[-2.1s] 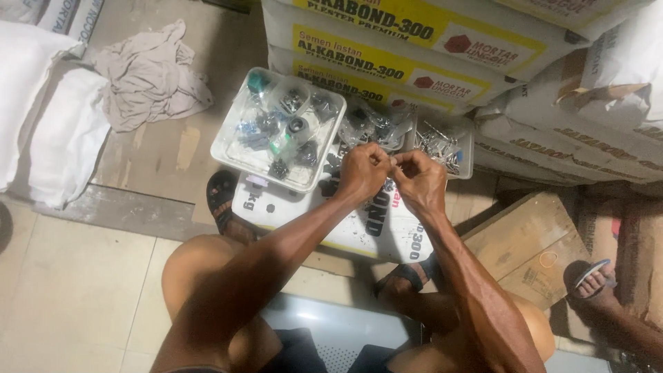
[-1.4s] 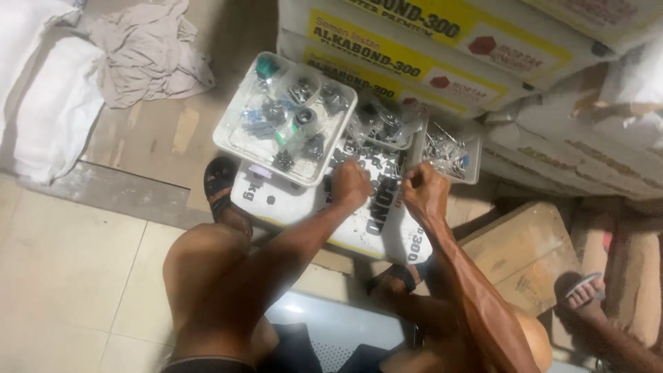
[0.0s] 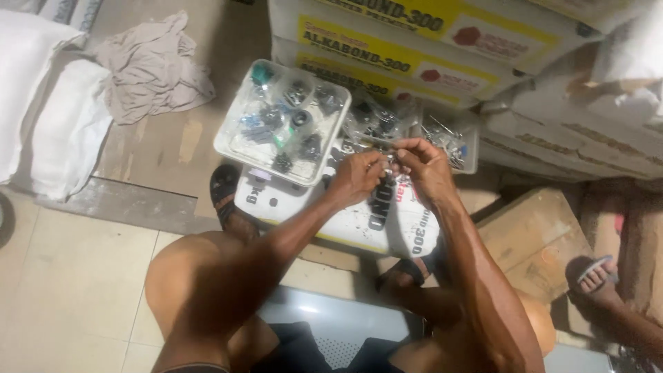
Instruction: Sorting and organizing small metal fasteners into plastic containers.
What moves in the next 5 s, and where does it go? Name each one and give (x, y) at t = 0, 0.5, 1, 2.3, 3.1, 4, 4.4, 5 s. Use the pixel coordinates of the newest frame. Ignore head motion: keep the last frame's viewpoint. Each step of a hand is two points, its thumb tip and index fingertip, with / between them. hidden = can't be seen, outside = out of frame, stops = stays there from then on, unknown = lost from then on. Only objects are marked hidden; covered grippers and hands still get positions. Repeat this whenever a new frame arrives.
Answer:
small metal screw: (391, 153) (388, 175) (392, 166) hidden hidden hidden hidden hidden
small metal screw: hidden hidden hidden hidden (403, 183) (401, 156) (402, 166) (374, 170)
left hand: (377, 165)/(386, 166) (379, 181)/(382, 186) (383, 159)/(386, 165) (377, 184)/(372, 186) (392, 184)/(397, 174) (390, 145)/(389, 141) (394, 161)/(404, 162) (368, 174)/(368, 180)
right hand: (398, 153)/(397, 143) (396, 178)/(392, 171) (394, 172)/(396, 169) (414, 189)/(412, 183) (406, 201)/(408, 201) (407, 172)/(404, 156) (411, 173)/(407, 159) (375, 176)/(380, 171)

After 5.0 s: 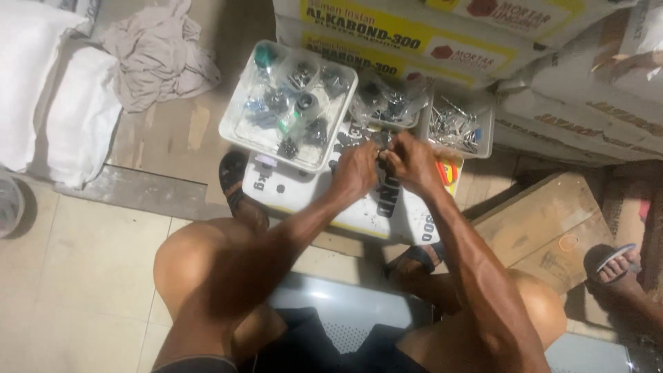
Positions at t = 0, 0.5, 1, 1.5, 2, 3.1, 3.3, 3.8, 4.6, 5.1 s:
left hand: (376, 157)/(376, 163) (351, 181)/(348, 181) (381, 148)/(381, 158) (369, 151)/(370, 150) (369, 144)/(369, 142) (368, 154)/(370, 146) (361, 164)/(361, 166) (369, 159)/(369, 167) (389, 145)/(392, 143) (377, 134)/(377, 126)
right hand: (383, 159)/(389, 153) (381, 181)/(379, 171) (390, 157)/(386, 154) (392, 156)/(387, 151) (395, 157)/(391, 149) (380, 150)/(381, 146) (387, 164)/(395, 157) (393, 166)/(396, 163) (397, 150)/(397, 145) (397, 153)/(396, 136)

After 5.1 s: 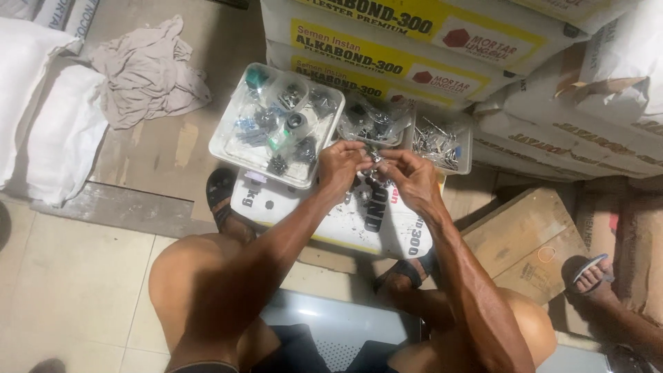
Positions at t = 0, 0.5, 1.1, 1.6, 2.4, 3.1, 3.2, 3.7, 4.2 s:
left hand: (363, 152)/(363, 145) (370, 161)/(371, 155) (345, 196)/(343, 192) (348, 184)/(349, 187) (374, 172)/(377, 167) (364, 172)/(369, 167) (369, 175)/(374, 170) (360, 164)/(365, 159) (346, 181)/(348, 183)
right hand: (382, 170)/(381, 154) (380, 171)/(379, 159) (377, 179)/(379, 161) (382, 175)/(383, 172) (386, 177)/(383, 176) (375, 182)/(373, 184) (374, 183)/(373, 182) (375, 172)/(372, 160) (378, 172)/(382, 169)

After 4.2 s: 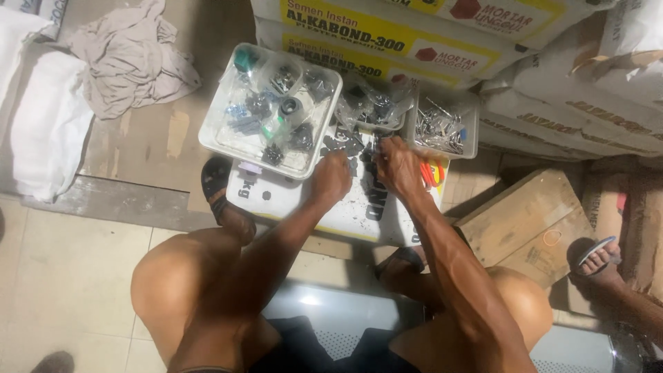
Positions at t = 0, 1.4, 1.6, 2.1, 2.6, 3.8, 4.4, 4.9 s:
small metal screw: hidden hidden hidden hidden hidden (367, 160) (387, 145) hidden
left hand: (344, 168)/(346, 169) (358, 152)/(360, 148) (368, 154)/(373, 151) (349, 172)/(351, 173) (350, 175)/(351, 177) (364, 162)/(369, 160) (364, 171)/(365, 164) (359, 204)/(355, 197)
right hand: (378, 157)/(382, 153) (377, 163)/(370, 156) (376, 159)/(375, 145) (392, 159)/(394, 161) (390, 191)/(384, 178) (370, 168)/(367, 162) (388, 153)/(384, 145) (395, 172)/(394, 185)

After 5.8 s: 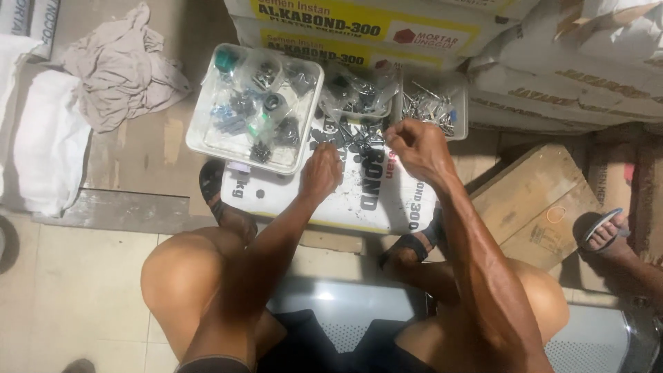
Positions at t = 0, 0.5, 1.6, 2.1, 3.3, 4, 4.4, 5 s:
small metal screw: (386, 135) (394, 143) (364, 140) (360, 139) hidden hidden hidden hidden
small metal screw: hidden hidden hidden hidden hidden hidden (381, 135) (360, 143)
left hand: (336, 160)/(335, 161) (347, 142)/(343, 127) (349, 134)/(352, 128) (353, 140)/(359, 138) (337, 183)/(339, 181) (363, 168)/(363, 169) (361, 149)/(362, 144) (350, 139)/(351, 132)
right hand: (390, 141)/(385, 137) (402, 149)/(398, 142) (373, 143)/(368, 134) (360, 145)/(364, 118) (396, 153)/(394, 151) (389, 167)/(390, 163) (386, 136)/(385, 129) (370, 147)/(362, 135)

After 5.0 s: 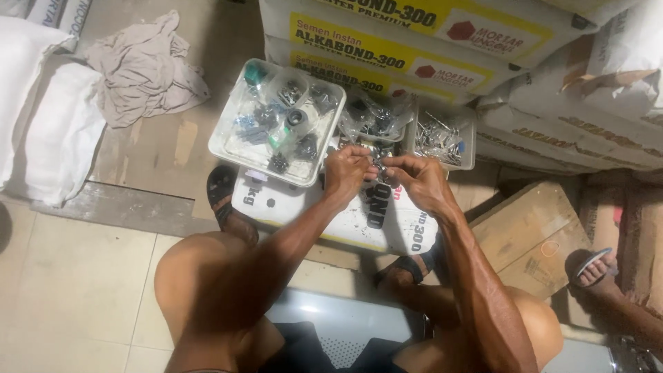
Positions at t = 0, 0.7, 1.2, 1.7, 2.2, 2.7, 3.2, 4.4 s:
small metal screw: hidden hidden hidden (383, 165) (370, 173) (365, 173) hidden hidden
left hand: (368, 159)/(368, 152) (356, 179)/(353, 180) (366, 192)/(365, 198) (370, 171)/(364, 165) (364, 168)/(364, 163) (361, 179)/(362, 172) (344, 196)/(345, 191) (357, 173)/(360, 168)
right hand: (390, 168)/(383, 157) (379, 174)/(385, 173) (392, 190)/(386, 188) (396, 174)/(388, 162) (379, 176)/(372, 170) (374, 176)/(377, 173) (396, 181)/(391, 167) (372, 189)/(376, 192)

